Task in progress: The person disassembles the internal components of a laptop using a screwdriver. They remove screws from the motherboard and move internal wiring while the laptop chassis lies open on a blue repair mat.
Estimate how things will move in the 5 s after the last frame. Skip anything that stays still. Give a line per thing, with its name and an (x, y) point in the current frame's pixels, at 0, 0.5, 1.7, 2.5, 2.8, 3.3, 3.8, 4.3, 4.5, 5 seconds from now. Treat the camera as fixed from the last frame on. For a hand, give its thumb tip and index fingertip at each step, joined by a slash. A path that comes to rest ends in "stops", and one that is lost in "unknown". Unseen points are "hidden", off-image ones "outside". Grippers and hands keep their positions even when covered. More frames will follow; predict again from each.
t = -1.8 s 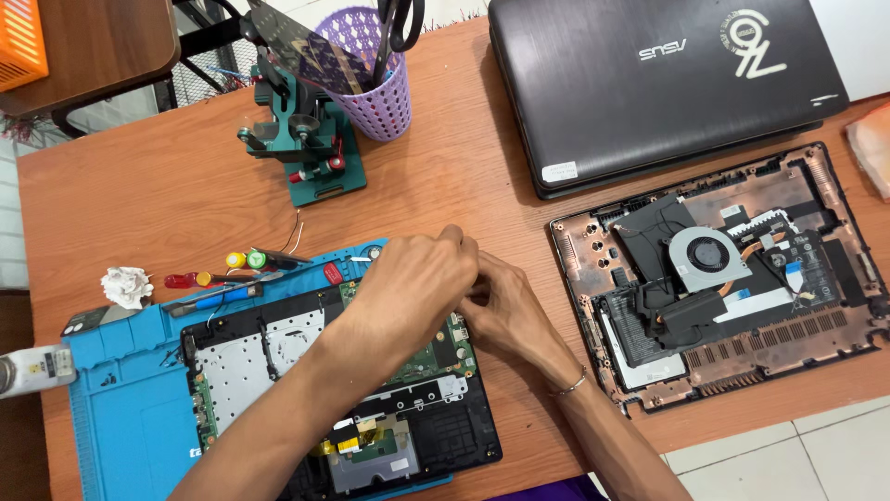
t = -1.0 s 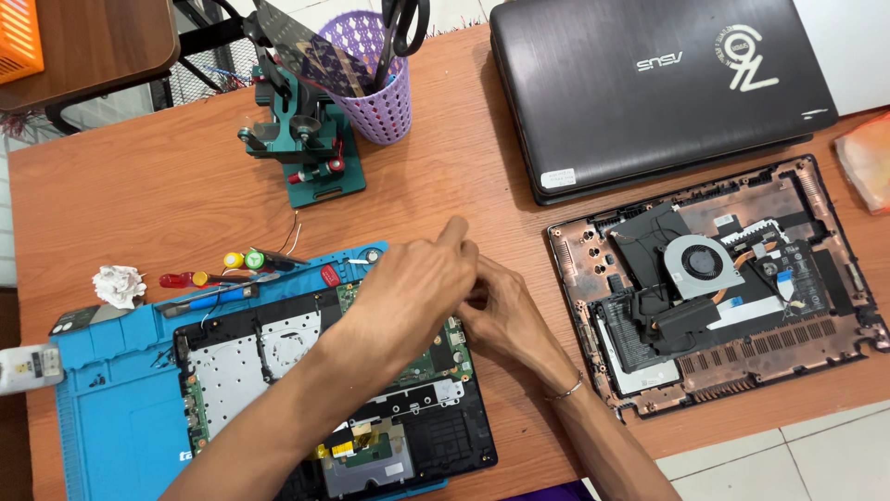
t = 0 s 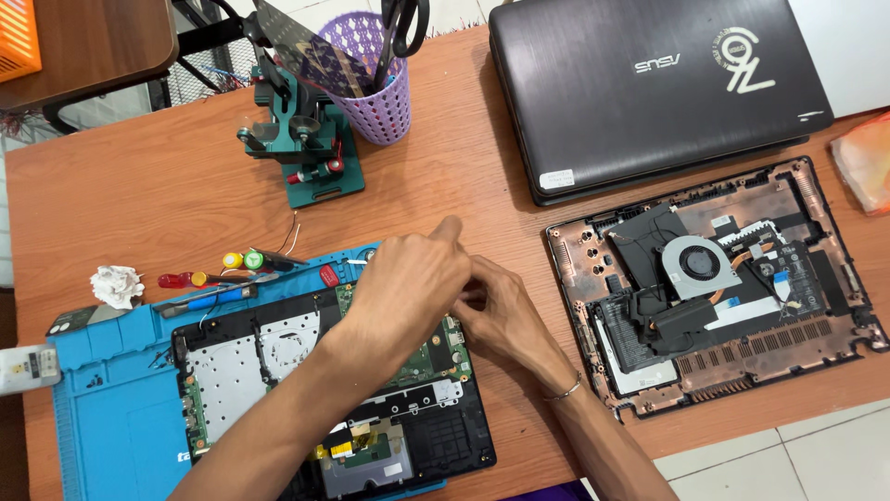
left hand: (434, 282)/(431, 274) (430, 286)/(429, 276) (421, 290)/(423, 280) (418, 295)/(428, 274) (414, 299)/(426, 276) (426, 284)/(420, 277) (416, 301)/(425, 278) (416, 293)/(415, 286) (421, 297)/(415, 279) (427, 279)/(399, 281)
right hand: (448, 300)/(445, 273) (445, 301)/(444, 276) (446, 303)/(445, 275) (445, 302)/(444, 271) (446, 301)/(443, 273) (445, 306)/(442, 264) (444, 304)/(444, 276) (444, 306)/(441, 260) (442, 307)/(441, 256) (441, 306)/(438, 263)

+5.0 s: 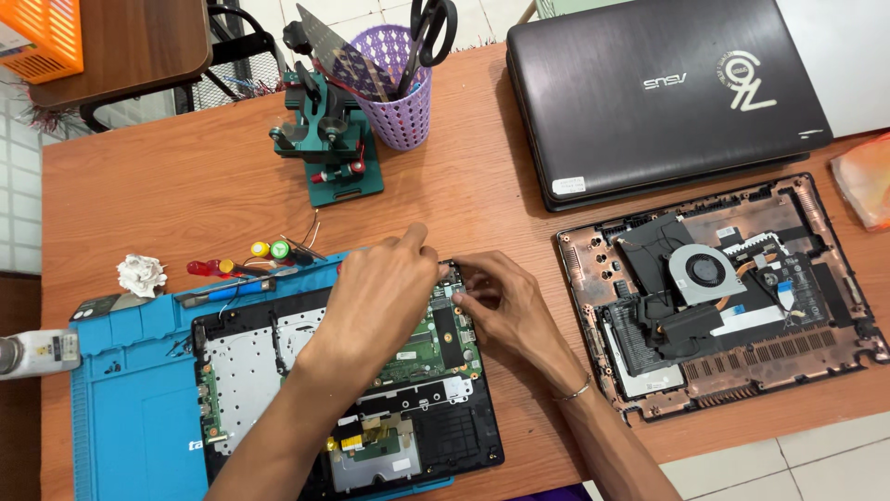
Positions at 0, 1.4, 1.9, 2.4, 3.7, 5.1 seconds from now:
lime-green screwdriver: hidden hidden hidden hidden (306, 339) (43, 449)
left hand: (444, 272)/(416, 273) (413, 282)/(418, 274) (422, 291)/(436, 266) (434, 285)/(433, 274) (303, 353)/(285, 346) (36, 462)/(32, 459)
right hand: (454, 302)/(453, 260) (455, 298)/(453, 276) (456, 298)/(457, 276) (457, 297)/(456, 274) (407, 315)/(402, 293) (118, 423)/(91, 389)

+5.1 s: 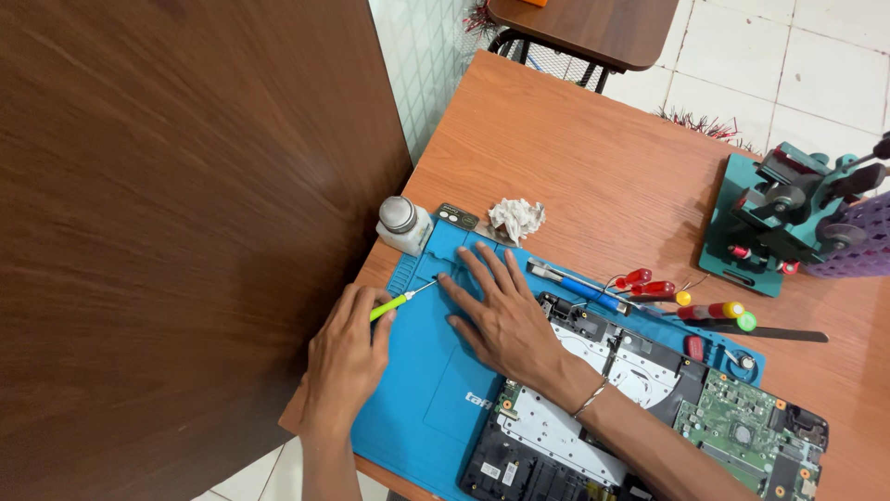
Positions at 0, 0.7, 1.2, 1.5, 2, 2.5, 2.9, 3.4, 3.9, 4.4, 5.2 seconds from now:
lime-green screwdriver: (396, 302) (510, 334) (763, 417) (868, 432) (889, 429) outside hidden hidden hidden hidden hidden
left hand: (390, 311)/(381, 303) (496, 342)/(491, 326) (755, 426)/(744, 405) (868, 444)/(839, 424) (883, 436)/(865, 421) outside/(878, 426) outside outside outside outside outside
right hand: (449, 320)/(443, 276) (604, 391)/(607, 351) (822, 458)/(847, 422) (827, 454)/(845, 427) (828, 451)/(845, 428) (828, 451)/(852, 418) (834, 454)/(856, 415) (825, 453)/(830, 432) (825, 452)/(828, 432) (824, 453)/(823, 445) (826, 457)/(827, 441)

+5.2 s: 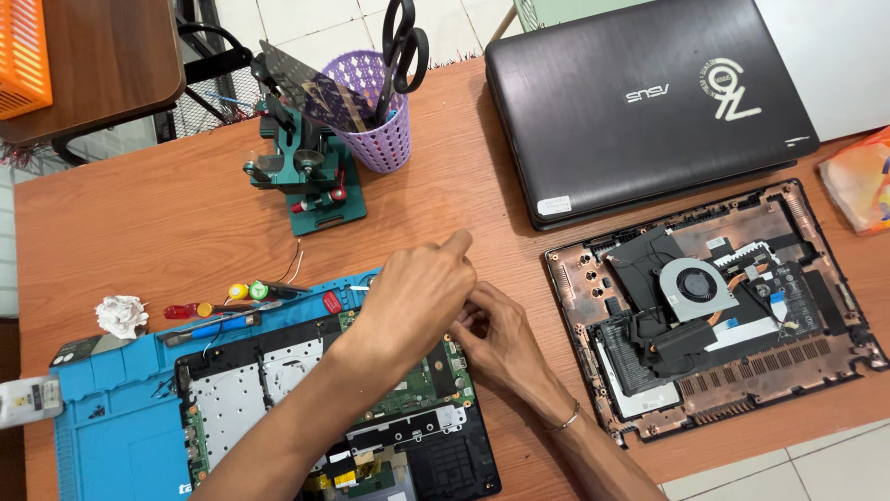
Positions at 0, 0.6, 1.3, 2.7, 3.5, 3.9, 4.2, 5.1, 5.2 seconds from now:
left hand: (445, 297)/(438, 287) (441, 291)/(438, 282) (428, 304)/(441, 286) (438, 301)/(434, 293) stops

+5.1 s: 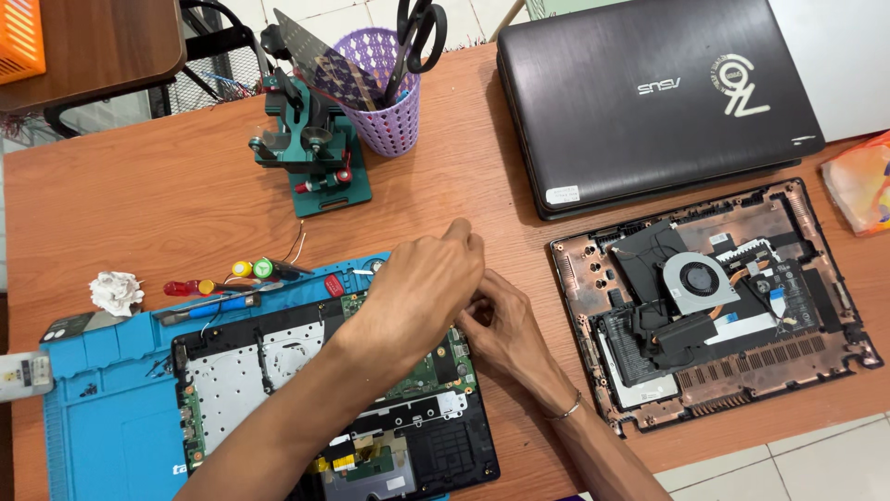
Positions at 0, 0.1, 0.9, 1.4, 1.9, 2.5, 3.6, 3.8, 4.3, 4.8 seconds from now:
lime-green screwdriver: hidden hidden hidden hidden hidden hidden (239, 385) (155, 435) (28, 478) (38, 470)
left hand: (449, 288)/(451, 262) (452, 286)/(453, 267) (425, 293)/(441, 262) (430, 291)/(436, 269) (423, 296)/(432, 270) (414, 292)/(415, 280) (235, 400)/(227, 385) (151, 452)/(140, 441) outside/(22, 484) (23, 499)/(36, 482)
right hand: (454, 310)/(454, 295) (454, 311)/(456, 297) (453, 311)/(454, 288) (453, 312)/(454, 288) (449, 315)/(452, 277) (446, 312)/(450, 270) (352, 360)/(336, 318) (262, 402)/(239, 366) (148, 411)/(95, 399) (149, 402)/(80, 402)

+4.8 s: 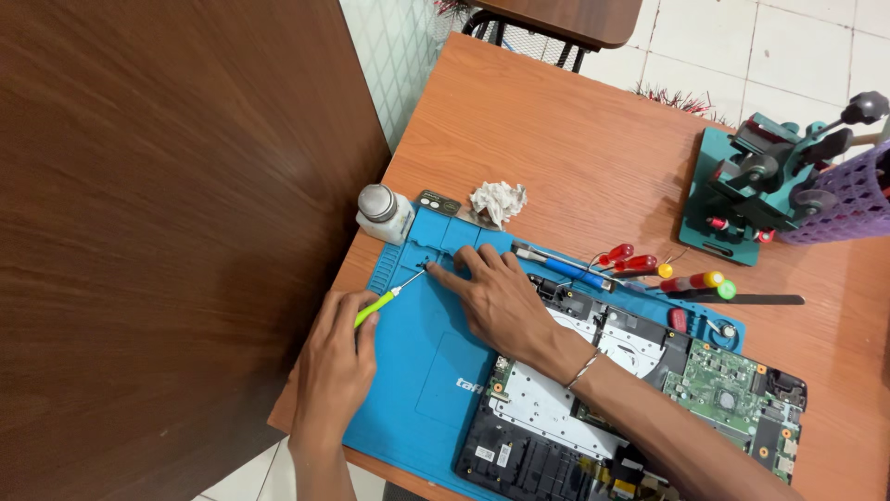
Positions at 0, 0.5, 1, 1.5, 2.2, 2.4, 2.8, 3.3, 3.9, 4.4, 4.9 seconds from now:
lime-green screwdriver: (385, 298) (422, 314) (457, 330) (474, 333) (504, 358) (514, 359) (529, 338) (557, 300) (557, 295) (575, 301) hidden
open laptop chassis with green motherboard: (634, 420) (634, 420) (634, 420) (621, 411) (651, 430) (664, 438) (672, 434) stops
left hand: (372, 315)/(373, 304) (411, 328)/(410, 318) (456, 343)/(444, 335) (477, 345)/(463, 338) (505, 367)/(498, 357) (515, 370)/(510, 360) (526, 345)/(520, 332) (546, 307)/(542, 299) (547, 304)/(541, 296) (547, 302)/(568, 295) (586, 307)/(588, 302)
right hand: (473, 298)/(430, 262) (513, 337)/(498, 298) (709, 406)/(714, 375) (747, 406)/(790, 373) (808, 443)/(847, 397) (825, 445)/(858, 396) (707, 391)/(730, 343) (601, 328)/(597, 300) (598, 325)/(592, 299) (596, 325)/(589, 299) (596, 328)/(597, 305)

